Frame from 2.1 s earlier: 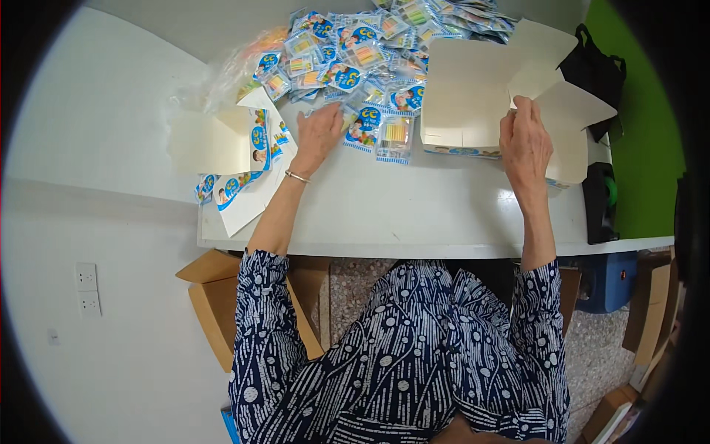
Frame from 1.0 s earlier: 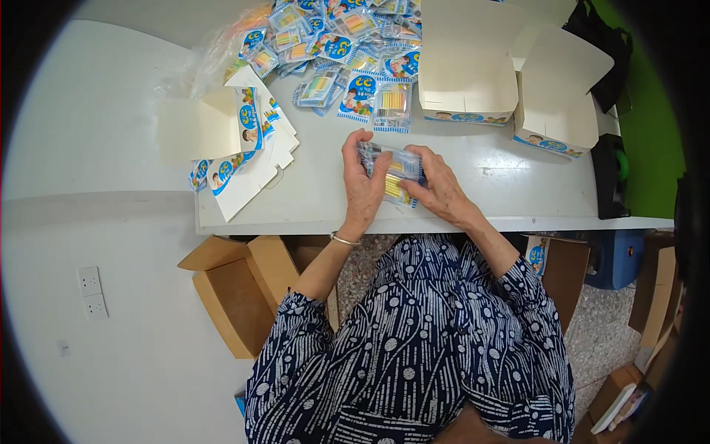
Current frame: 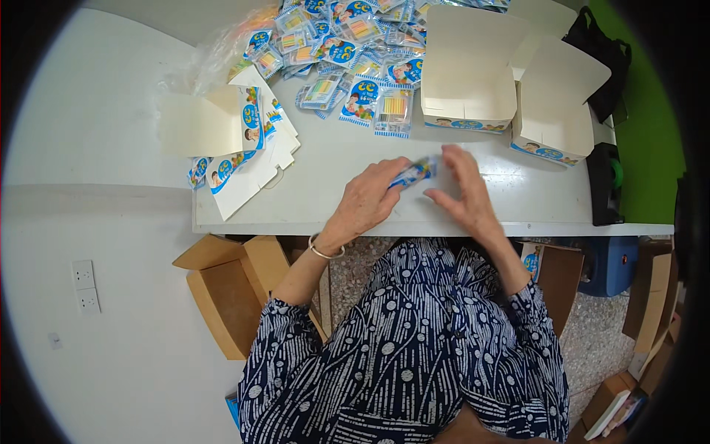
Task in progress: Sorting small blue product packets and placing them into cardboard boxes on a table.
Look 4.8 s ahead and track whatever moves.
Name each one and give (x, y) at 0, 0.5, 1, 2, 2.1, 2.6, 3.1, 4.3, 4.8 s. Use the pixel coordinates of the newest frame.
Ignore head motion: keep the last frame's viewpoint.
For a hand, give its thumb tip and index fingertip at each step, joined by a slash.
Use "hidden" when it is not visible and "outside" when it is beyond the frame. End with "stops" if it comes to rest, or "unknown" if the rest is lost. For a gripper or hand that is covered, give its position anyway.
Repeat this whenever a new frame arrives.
blue candy packet with yellow sticks: (394, 110) (394, 110) (385, 99) (390, 140) (408, 160) (403, 167) hidden hidden hidden
small bunch of blue candy packets: (401, 70) (401, 70) (401, 70) (401, 70) (401, 70) (401, 70) (401, 70) (421, 72) (371, 67)
left hand: (398, 185)/(401, 158) (394, 115)/(359, 90) (390, 115)/(367, 93) (382, 147)/(378, 126) (394, 166)/(395, 145) (381, 156)/(385, 150) (381, 120)/(383, 115) (435, 82)/(395, 57) (369, 65)/(348, 46)
right hand: (430, 196)/(438, 154) (426, 193)/(425, 171) (426, 191)/(425, 171) (429, 193)/(429, 166) (428, 192)/(430, 157) (428, 196)/(432, 154) (429, 201)/(432, 170) (424, 198)/(429, 164) (423, 197)/(429, 163)

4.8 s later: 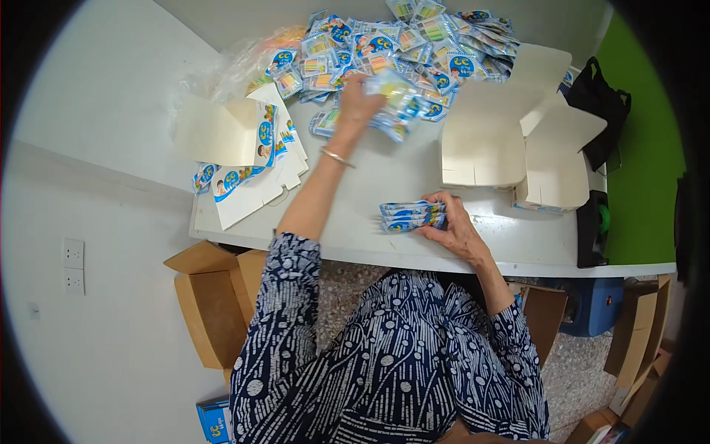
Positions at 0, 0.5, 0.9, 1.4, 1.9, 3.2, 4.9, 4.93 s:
small bunch of blue candy packets: (394, 105) (359, 128) (377, 152) (402, 168) (409, 166) (421, 171) hidden hidden
left hand: (388, 101)/(371, 79) (354, 127)/(336, 101) (365, 155)/(357, 124) (374, 160)/(370, 146) (383, 157)/(384, 149) (413, 188)/(408, 164) (364, 165)/(394, 156) (361, 166)/(390, 155)
right hand: (422, 231)/(431, 200) (422, 232)/(431, 201) (420, 231)/(429, 200) (417, 225)/(426, 196) (417, 226)/(427, 200) (417, 228)/(429, 197) (414, 240)/(430, 180) (414, 240)/(431, 180)

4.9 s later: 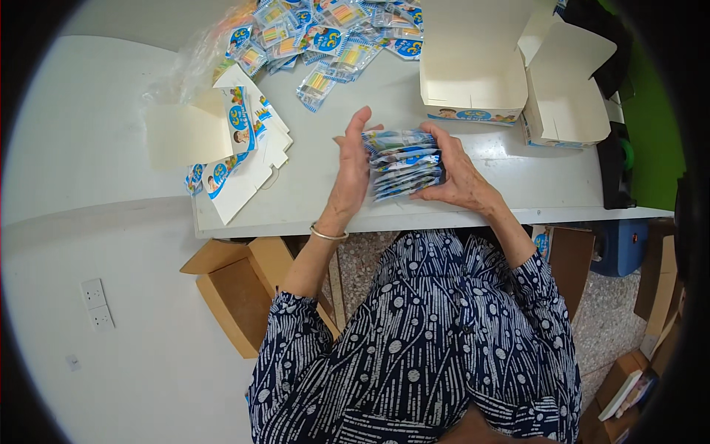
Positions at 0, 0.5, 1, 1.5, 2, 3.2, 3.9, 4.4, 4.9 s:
stack of blue candy packets: (404, 163) (408, 167) (407, 167) (407, 167) (408, 167) (410, 171) (410, 177) (405, 176) (404, 181)
clear and blue candy packet: (316, 85) (316, 85) (316, 85) (316, 85) (316, 85) (316, 85) (316, 85) (321, 92) (334, 57)
left hand: (335, 132)/(370, 110) (364, 149)/(384, 137) (402, 223)/(378, 148) (392, 209)/(385, 178) (395, 211)/(389, 178) (395, 206)/(394, 182) (370, 143)/(360, 101) (314, 103)/(308, 101) (330, 65)/(323, 56)
right hand: (418, 198)/(422, 127) (417, 198)/(426, 128) (422, 198)/(421, 132) (422, 198)/(422, 131) (422, 198)/(423, 131) (425, 203)/(421, 140) (427, 202)/(420, 153) (420, 198)/(410, 153) (424, 205)/(408, 158)

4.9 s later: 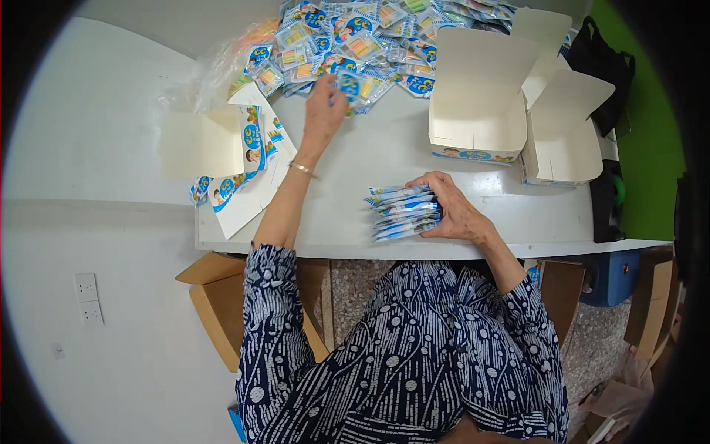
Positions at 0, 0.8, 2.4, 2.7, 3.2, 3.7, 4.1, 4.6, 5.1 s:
clear and blue candy packet: (347, 88) (342, 74) hidden hidden hidden hidden hidden hidden hidden
blue candy packets with cartoon logo: (373, 91) (379, 110) (372, 92) (380, 115) (408, 178) hidden hidden hidden hidden
left hand: (342, 95)/(336, 85) (372, 111)/(358, 99) (367, 93)/(338, 80) (368, 114)/(351, 82) (405, 190)/(415, 158) (390, 180)/(389, 172) (377, 140)/(374, 125) (296, 78)/(300, 69) (397, 193)/(391, 170)
right hand: (422, 235)/(410, 190) (421, 234)/(408, 190) (418, 230)/(407, 189) (415, 230)/(406, 187) (418, 225)/(413, 183) (416, 229)/(422, 162) (422, 230)/(418, 167) (416, 230)/(411, 169) (415, 228)/(418, 165)

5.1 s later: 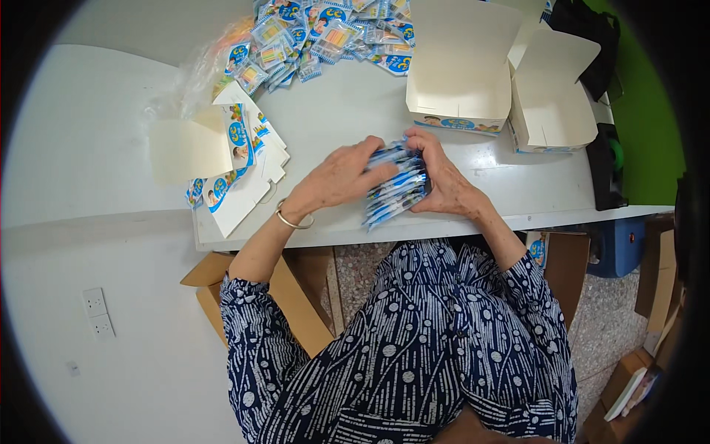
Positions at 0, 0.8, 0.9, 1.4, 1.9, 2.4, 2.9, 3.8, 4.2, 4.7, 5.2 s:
stack of blue candy packets: (396, 183) (407, 175) (401, 172) (360, 152) (386, 117) (393, 120) (386, 123) (460, 126) (498, 101) (492, 93) (492, 93)
open white and blue display box: (460, 78) (460, 78) (460, 78) (446, 84) (390, 100) (387, 102) (387, 103) (480, 106) (518, 90) (513, 81) (513, 81)
left hand: (386, 174)/(378, 151) (394, 202)/(397, 140) (392, 200)/(392, 139) (370, 171)/(366, 129) (409, 124)/(371, 80) (413, 138)/(370, 85) (406, 135)/(404, 104) (382, 46)/(377, 33) (457, 72)/(457, 50) (357, 58)/(342, 48) (337, 71)/(328, 64)
right hand: (409, 208)/(404, 143) (419, 207)/(419, 132) (437, 185)/(448, 116) (489, 144)/(488, 137) (427, 175)/(425, 157) (417, 170)/(418, 153) (428, 174)/(416, 143) (483, 179)/(486, 169) (503, 152)/(508, 143) (484, 149)/(493, 124) (418, 126)/(428, 108)

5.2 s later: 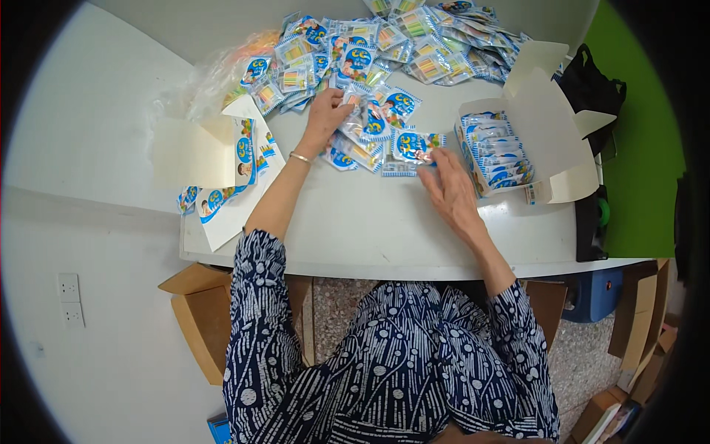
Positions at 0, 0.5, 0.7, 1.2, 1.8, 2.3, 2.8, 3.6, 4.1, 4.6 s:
blue candy packet with cartoon logo: (416, 147) (406, 161) (394, 182) (405, 200) (417, 212) hidden hidden (414, 206) (414, 217) (421, 219)
blue candy packet with orange sticks: (353, 102) (333, 96) (372, 136) (394, 171) (402, 172) (408, 174) (408, 174) hidden hidden hidden
blue candy packet with cartoon logo: (375, 122) (375, 122) (377, 130) (382, 151) (433, 197) (430, 224) (427, 224) (419, 181) (427, 194) (438, 220)
left hand: (350, 105)/(342, 96) (320, 96)/(322, 97) (362, 127)/(354, 119) (365, 132)/(363, 126) (399, 159)/(398, 156) (411, 201)/(410, 192) (411, 212)/(416, 201) (397, 173)/(388, 157) (405, 185)/(404, 168) (420, 220)/(430, 188)
right hand: (421, 172)/(432, 156) (414, 178)/(419, 160) (408, 194)/(411, 173) (409, 177)/(427, 149) (410, 189)/(405, 193) (416, 217)/(408, 216) (417, 217)/(413, 216) (424, 204)/(441, 186) (437, 206)/(445, 209) (441, 200)/(448, 195)

